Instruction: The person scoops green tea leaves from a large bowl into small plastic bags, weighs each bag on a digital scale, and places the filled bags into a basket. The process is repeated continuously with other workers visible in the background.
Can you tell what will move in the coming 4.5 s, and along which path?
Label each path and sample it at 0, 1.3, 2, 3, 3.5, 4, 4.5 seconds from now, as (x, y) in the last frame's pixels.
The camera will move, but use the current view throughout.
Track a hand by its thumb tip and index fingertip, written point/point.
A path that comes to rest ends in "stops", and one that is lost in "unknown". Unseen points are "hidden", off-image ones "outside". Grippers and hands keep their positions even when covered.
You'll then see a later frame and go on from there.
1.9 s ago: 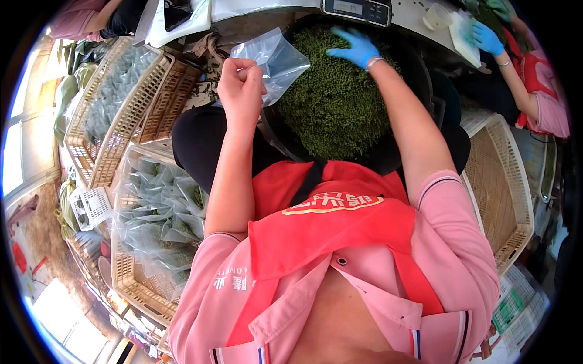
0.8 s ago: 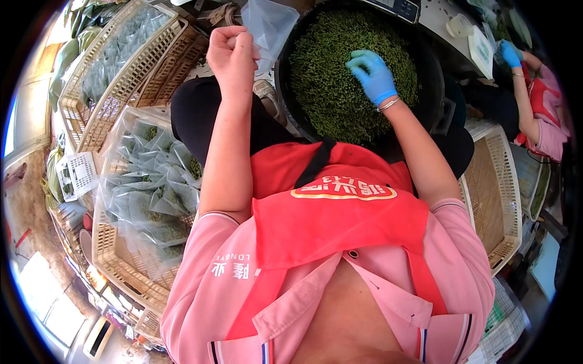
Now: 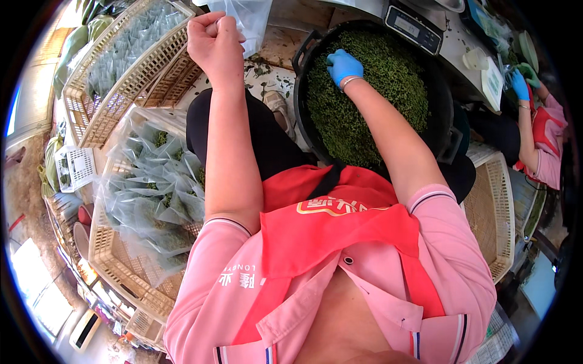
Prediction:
clear plastic bag: (248, 20) (288, 24) (363, 64) (361, 84) (376, 92) (380, 86) (368, 79)
left hand: (227, 20)/(221, 18) (271, 30)/(264, 24) (354, 63)/(351, 57) (383, 83)/(374, 86) (392, 90)/(385, 93) (368, 70)/(360, 62) (351, 53)/(346, 48)
right hand: (330, 65)/(330, 61) (359, 109)/(355, 94) (370, 118)/(371, 94) (415, 97)/(422, 81) (402, 104)/(398, 91) (393, 79)/(402, 62) (409, 100)/(418, 85)

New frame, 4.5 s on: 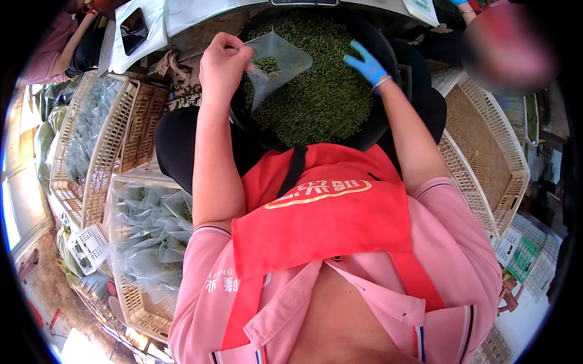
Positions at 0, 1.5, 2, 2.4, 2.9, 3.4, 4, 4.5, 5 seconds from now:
clear plastic bag: (273, 64) (283, 61) (278, 60) (271, 58) (250, 54) (251, 55) (254, 57) (252, 55) (247, 58)
left hand: (244, 52)/(240, 49) (267, 42)/(261, 49) (260, 45)/(255, 46) (246, 37)/(247, 44) (219, 39)/(221, 45) (222, 38)/(225, 45) (224, 40)/(227, 46) (222, 39)/(224, 46) (218, 39)/(220, 46)
right hand: (337, 61)/(343, 42) (338, 28)/(319, 35) (286, 29)/(276, 29) (325, 8)/(307, 9) (303, 80)/(299, 67) (316, 51)/(317, 40) (301, 73)/(302, 55) (337, 60)/(340, 50) (279, 72)/(275, 51)

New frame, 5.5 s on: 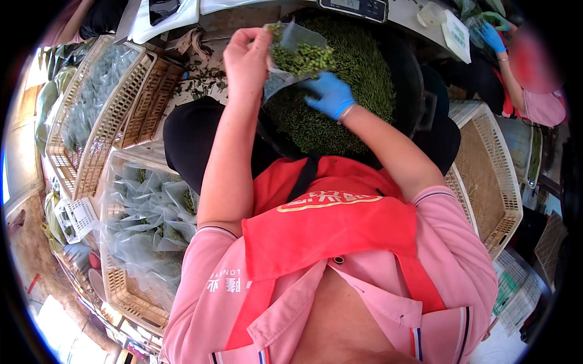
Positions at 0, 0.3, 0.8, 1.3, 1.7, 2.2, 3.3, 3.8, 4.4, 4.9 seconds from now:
clear plastic bag: (295, 56) (322, 70) (316, 66) (311, 66) (286, 70) (284, 78) (404, 59) outside outside outside
left hand: (271, 27)/(270, 35) (309, 39)/(302, 46) (304, 34)/(296, 44) (301, 38)/(294, 46) (281, 45)/(277, 50) (278, 54)/(277, 54) (302, 46)/(294, 16) (266, 16)/(259, 9) (325, 72)/(324, 54) (347, 71)/(347, 71)
right hand: (311, 100)/(306, 85) (384, 60)/(367, 54) (343, 24)/(331, 15) (339, 70)/(329, 35) (300, 103)/(292, 73) (308, 98)/(298, 79) (417, 26)/(402, 21) outside (345, 81)/(343, 73) (387, 53)/(388, 40)

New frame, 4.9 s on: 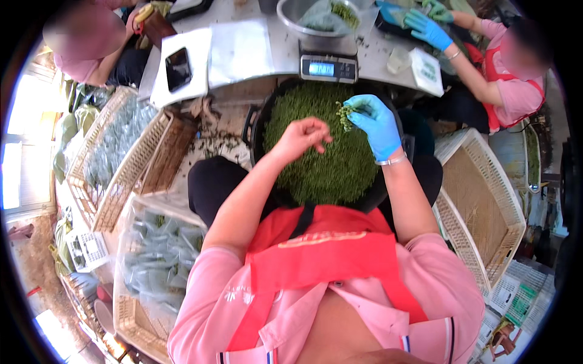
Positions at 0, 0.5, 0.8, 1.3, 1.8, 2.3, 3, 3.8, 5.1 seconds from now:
left hand: (325, 131)/(327, 130) (277, 103)/(277, 99) (247, 87)/(247, 85) (255, 88)/(254, 87) (267, 93)/(266, 89) (289, 104)/(288, 99) (319, 134)/(320, 125) (324, 128)/(318, 125) (326, 121)/(326, 107)
right hand: (351, 111)/(351, 99) (373, 59)/(367, 52) (325, 112)/(335, 90) (297, 122)/(292, 117) (326, 129)/(329, 110) (352, 122)/(346, 101) (377, 67)/(370, 54) (333, 135)/(329, 111) (354, 84)/(348, 76)

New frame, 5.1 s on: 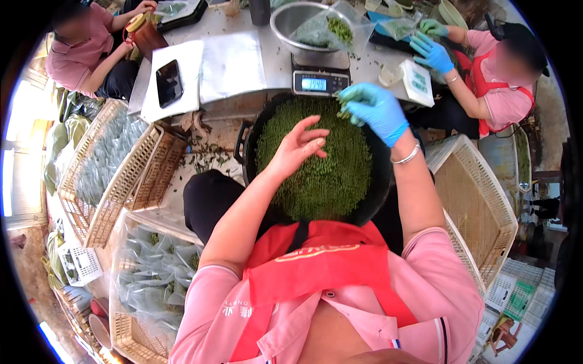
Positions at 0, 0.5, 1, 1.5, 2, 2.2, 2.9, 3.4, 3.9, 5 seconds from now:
small translucent plastic cup: (391, 74) (391, 74) (391, 74) (391, 74) (391, 74) (391, 74) (392, 73) (394, 40) (380, 25) hidden
left hand: (321, 139)/(320, 124) (325, 155)/(322, 145) (320, 146)/(319, 139) (318, 138)/(314, 118) (324, 149)/(325, 150) (323, 148)/(323, 148) (323, 159)/(319, 151) (319, 154)/(313, 152) (316, 150)/(314, 145) (305, 142)/(305, 130)
right hand: (349, 102)/(344, 93) (372, 47)/(362, 34) (350, 26)/(349, 15) (354, 77)/(347, 60) (329, 144)/(322, 126) (333, 143)/(327, 136) (384, 76)/(406, 70) (384, 50)/(401, 22) (378, 29)/(390, 1) (348, 47)/(344, 33)

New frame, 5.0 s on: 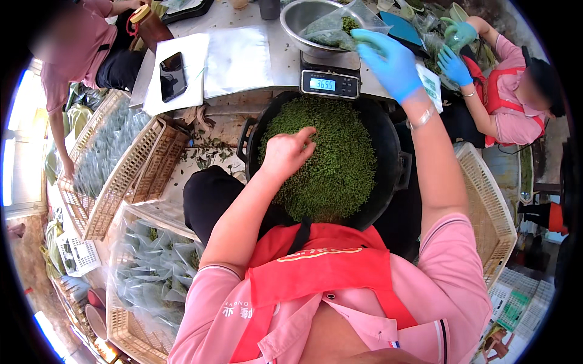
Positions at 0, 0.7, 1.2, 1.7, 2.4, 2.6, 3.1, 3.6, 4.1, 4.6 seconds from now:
clear plastic bag: (339, 28) (320, 124) (323, 186) (307, 196) outside outside (165, 329) (159, 322) stops
left hand: (311, 144)/(312, 132) (319, 153)/(293, 115) (322, 206)/(305, 178) (298, 198)/(294, 184) outside outside (167, 339)/(158, 336) (192, 219)/(185, 209) (228, 132)/(222, 127) (234, 92)/(230, 90)
right hand: (362, 49)/(359, 34) (319, 127)/(314, 120) (320, 205)/(313, 194) (329, 217)/(315, 202) (345, 143)/(344, 141) (343, 142)/(341, 139) (340, 152)/(337, 149) (287, 208)/(272, 196) (327, 157)/(321, 143) (371, 157)/(370, 145)

